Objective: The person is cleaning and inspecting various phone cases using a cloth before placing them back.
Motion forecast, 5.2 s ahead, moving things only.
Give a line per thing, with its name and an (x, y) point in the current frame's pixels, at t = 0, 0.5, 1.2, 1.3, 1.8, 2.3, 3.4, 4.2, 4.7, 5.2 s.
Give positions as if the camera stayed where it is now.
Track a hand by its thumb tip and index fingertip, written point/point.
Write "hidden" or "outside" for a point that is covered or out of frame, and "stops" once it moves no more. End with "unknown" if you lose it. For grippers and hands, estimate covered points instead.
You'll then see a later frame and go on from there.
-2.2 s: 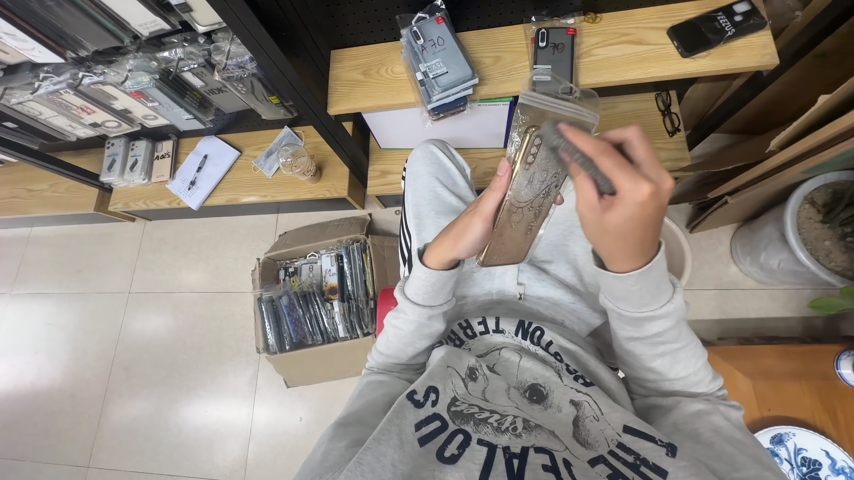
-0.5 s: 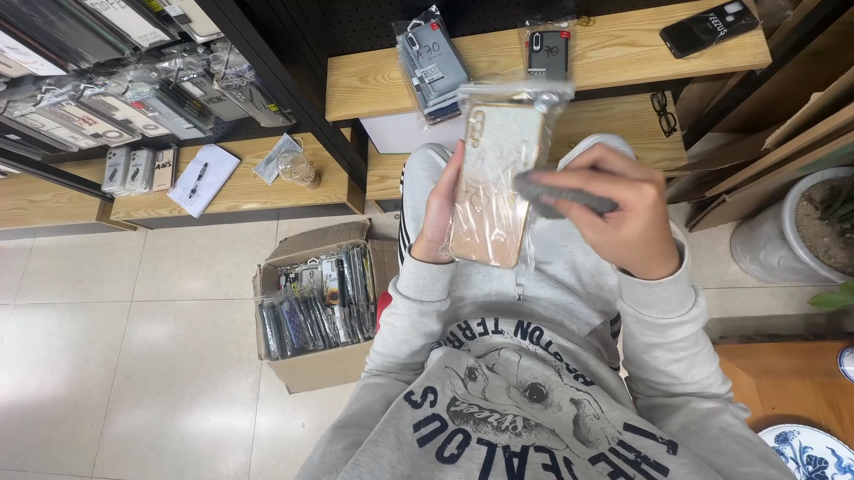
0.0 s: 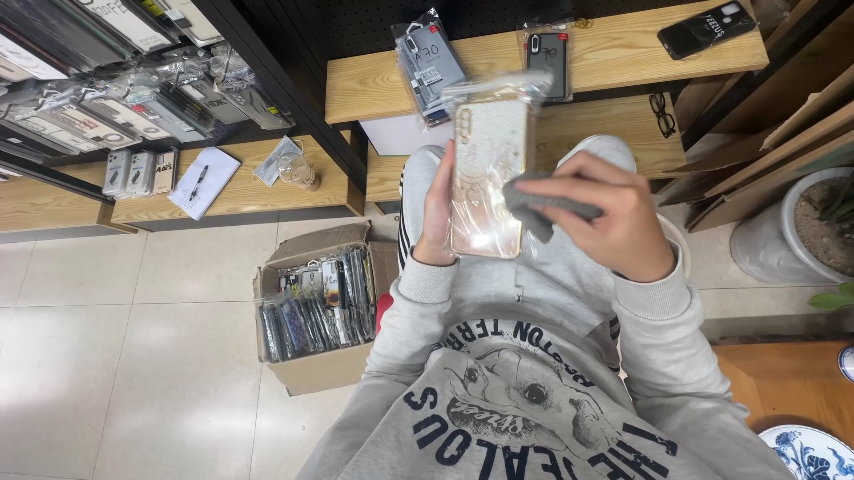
gold-edged clear phone case in zip bag: (491, 176) (510, 194) (512, 178) (518, 182) (516, 179) (523, 192) (474, 167) (467, 164) (489, 169) (498, 176)
grey cleaning cloth: (542, 204) (575, 168) (505, 226) (506, 216) (517, 211) (561, 175) (544, 203) (537, 220) (529, 205) (522, 200)
left hand: (459, 142)/(507, 131) (474, 151)/(497, 138) (476, 151)/(524, 148) (489, 158)/(517, 146) (503, 168)/(537, 180) (537, 191)/(552, 209) (434, 141)/(480, 125) (424, 143)/(468, 122) (455, 148)/(511, 135) (459, 134)/(532, 132)
right hand: (534, 197)/(522, 187) (572, 159)/(564, 145) (503, 221)/(486, 213) (507, 208)/(488, 197) (510, 201)/(491, 187) (558, 157)/(551, 145) (535, 190)/(522, 182) (530, 208)/(512, 201) (529, 201)/(510, 189) (514, 197)/(500, 180)

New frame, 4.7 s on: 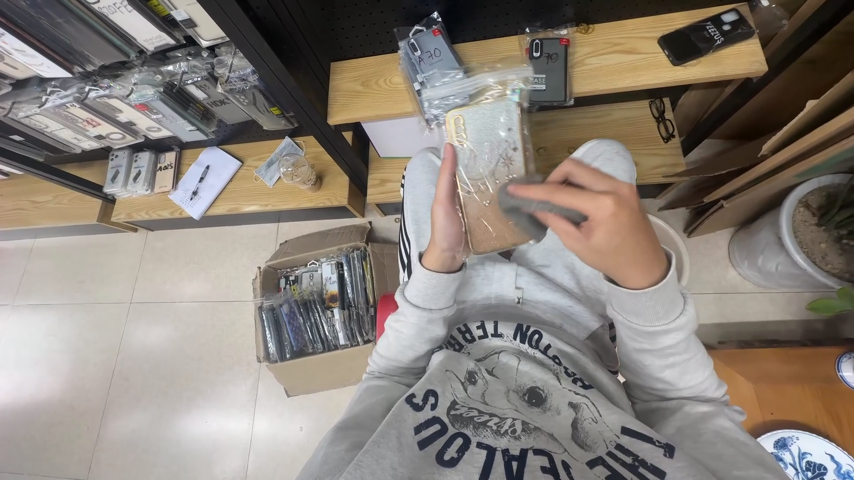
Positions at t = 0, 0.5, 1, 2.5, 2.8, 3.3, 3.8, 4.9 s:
gold-edged clear phone case in zip bag: (491, 171) (501, 178) (514, 186) (500, 174) (524, 202) (501, 187) (525, 209) (529, 212)
grey cleaning cloth: (531, 207) (525, 201) (519, 208) (544, 202) (550, 179) (539, 204) (589, 157) (558, 172)
left hand: (458, 150)/(514, 138) (463, 136)/(535, 135) (469, 162)/(480, 151) (492, 142)/(504, 151) (514, 149)/(511, 161) (467, 143)/(513, 135) (505, 161)/(565, 186) (500, 162)/(550, 176)
right hand: (531, 203)/(513, 190) (516, 199)/(502, 182) (513, 203)/(494, 190) (538, 191)/(527, 180) (550, 171)/(544, 156) (538, 191)/(523, 184) (589, 139)/(583, 125) (561, 156)/(553, 142)

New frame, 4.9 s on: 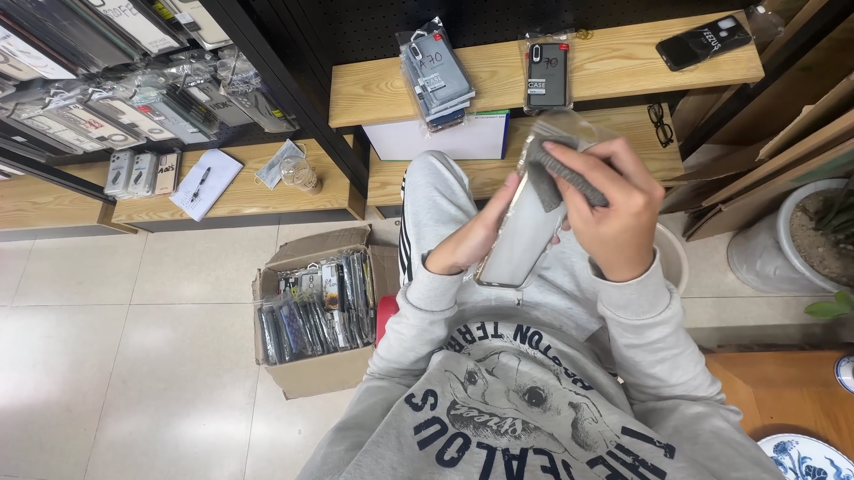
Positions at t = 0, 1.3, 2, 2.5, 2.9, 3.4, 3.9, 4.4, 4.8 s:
gold-edged clear phone case in zip bag: (528, 213) (521, 211) (522, 202) (522, 201) (527, 211) (486, 177) (464, 171) (455, 169) (494, 182)
grey cleaning cloth: (558, 173) (588, 161) (525, 200) (524, 207) (550, 181) (499, 237) (531, 210) (516, 216) (515, 211)
left hand: (500, 163)/(549, 178) (489, 178)/(498, 163) (482, 174)/(491, 158) (498, 158)/(517, 140) (497, 175)/(507, 164) (440, 153)/(507, 135) (417, 152)/(477, 123) (408, 154)/(466, 121) (452, 157)/(518, 141)
right hand: (561, 158)/(552, 144) (591, 148)/(587, 131) (530, 193)/(510, 178) (521, 200)/(506, 189) (550, 171)/(541, 155) (501, 228)/(482, 226) (535, 202)/(513, 196) (520, 215)/(497, 203) (514, 203)/(491, 195)

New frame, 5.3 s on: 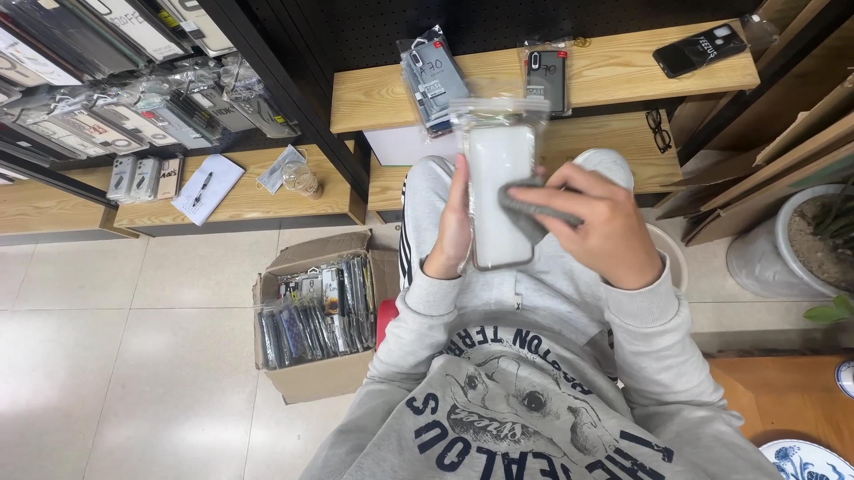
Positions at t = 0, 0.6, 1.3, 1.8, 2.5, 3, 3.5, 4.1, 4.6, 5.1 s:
gold-edged clear phone case in zip bag: (503, 192) (522, 208) (523, 213) (512, 199) (516, 206) (521, 213) (497, 190) (513, 204) (503, 192) (491, 184)
grey cleaning cloth: (530, 209) (568, 175) (568, 174) (534, 200) (506, 219) (534, 193) (507, 237) (536, 199) (542, 199) (540, 215)
left hand: (468, 163)/(525, 151) (485, 173)/(493, 161) (494, 176)/(502, 164) (489, 155)/(510, 141) (476, 173)/(486, 162) (477, 165)/(512, 159) (451, 149)/(515, 149) (489, 156)/(509, 143) (465, 146)/(510, 144) (461, 145)/(502, 142)
right hand: (527, 205)/(510, 193) (565, 165)/(558, 151) (566, 165)/(559, 150) (533, 195)/(518, 182) (507, 209)/(490, 201) (526, 194)/(515, 177) (512, 233)/(489, 225) (534, 199)/(518, 183) (545, 193)/(527, 179) (536, 206)/(520, 197)

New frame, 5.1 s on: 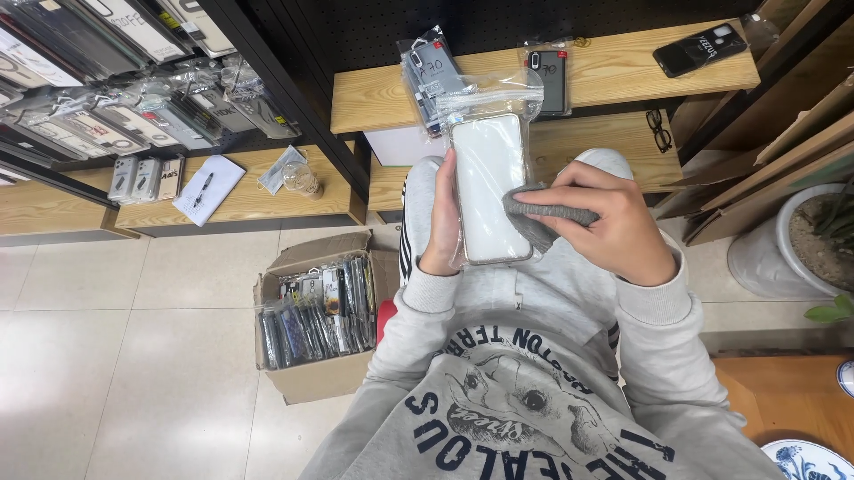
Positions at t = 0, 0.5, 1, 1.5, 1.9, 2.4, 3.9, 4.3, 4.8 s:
gold-edged clear phone case in zip bag: (491, 184) (520, 206) (494, 173) (531, 93) (540, 74) (542, 78) (535, 80) stops
grey cleaning cloth: (539, 215) (598, 153) (534, 192) (503, 207) (505, 204) (506, 204) (493, 211) (500, 220) (506, 229)
light blue A70 phone case in bag: (432, 71) (432, 71) (432, 71) (432, 71) (432, 71) (432, 71) (415, 52) (399, 110) (442, 165)
left hand: (461, 145)/(502, 142) (490, 157)/(519, 157) (449, 144)/(491, 152) (532, 74)/(525, 81) (557, 64)/(520, 52) (561, 76)/(523, 56) (442, 77)/(381, 34) (411, 100)/(375, 87) (403, 136)/(425, 137)
right hand: (536, 206)/(519, 197) (592, 138)/(590, 121) (523, 190)/(525, 181) (500, 199)/(500, 192) (496, 200)/(494, 194) (495, 203)/(493, 201) (487, 208)/(484, 201) (492, 218)/(490, 211) (489, 225)/(497, 223)

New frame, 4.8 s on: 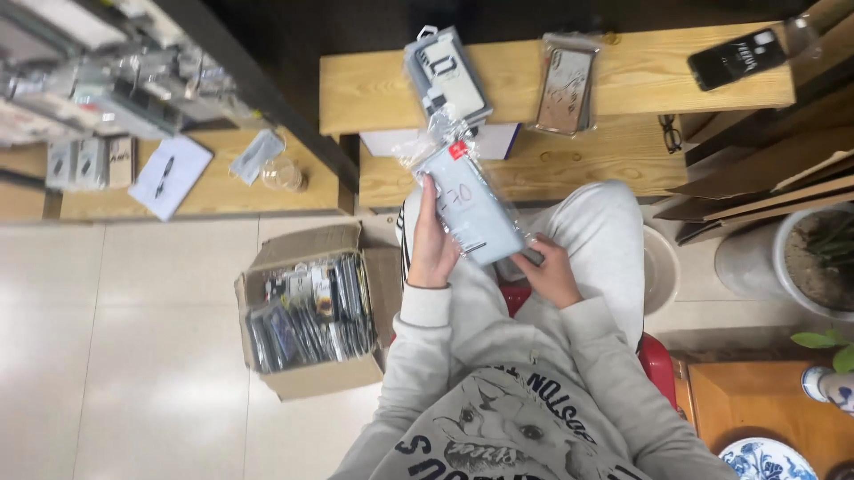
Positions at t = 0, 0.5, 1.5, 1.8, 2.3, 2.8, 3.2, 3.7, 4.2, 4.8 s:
grey cleaning cloth: (526, 259) (547, 241) (563, 302) (621, 263) (579, 329) (628, 275) (559, 336) (589, 292) (569, 316) (598, 326)
light blue A70 phone case in bag: (468, 203) (491, 251) (544, 284) (559, 293) (541, 279) (554, 286) (555, 285) (571, 307) (532, 274) (536, 280)
left hand: (428, 173)/(447, 163) (440, 209)/(477, 194) (515, 238)/(562, 227) (542, 250)/(557, 241) (512, 228)/(571, 228) (537, 241)/(562, 239) (522, 238)/(582, 246) (549, 257)/(562, 231) (496, 221)/(551, 213) (501, 235)/(558, 229)
right hand: (508, 253)/(516, 250) (534, 233)/(537, 224) (567, 292)/(552, 284) (627, 254)/(621, 242) (579, 320)/(564, 314) (619, 263)/(619, 253) (564, 327)/(544, 321) (583, 289)/(576, 279) (572, 314)/(557, 302) (587, 319)/(576, 310)

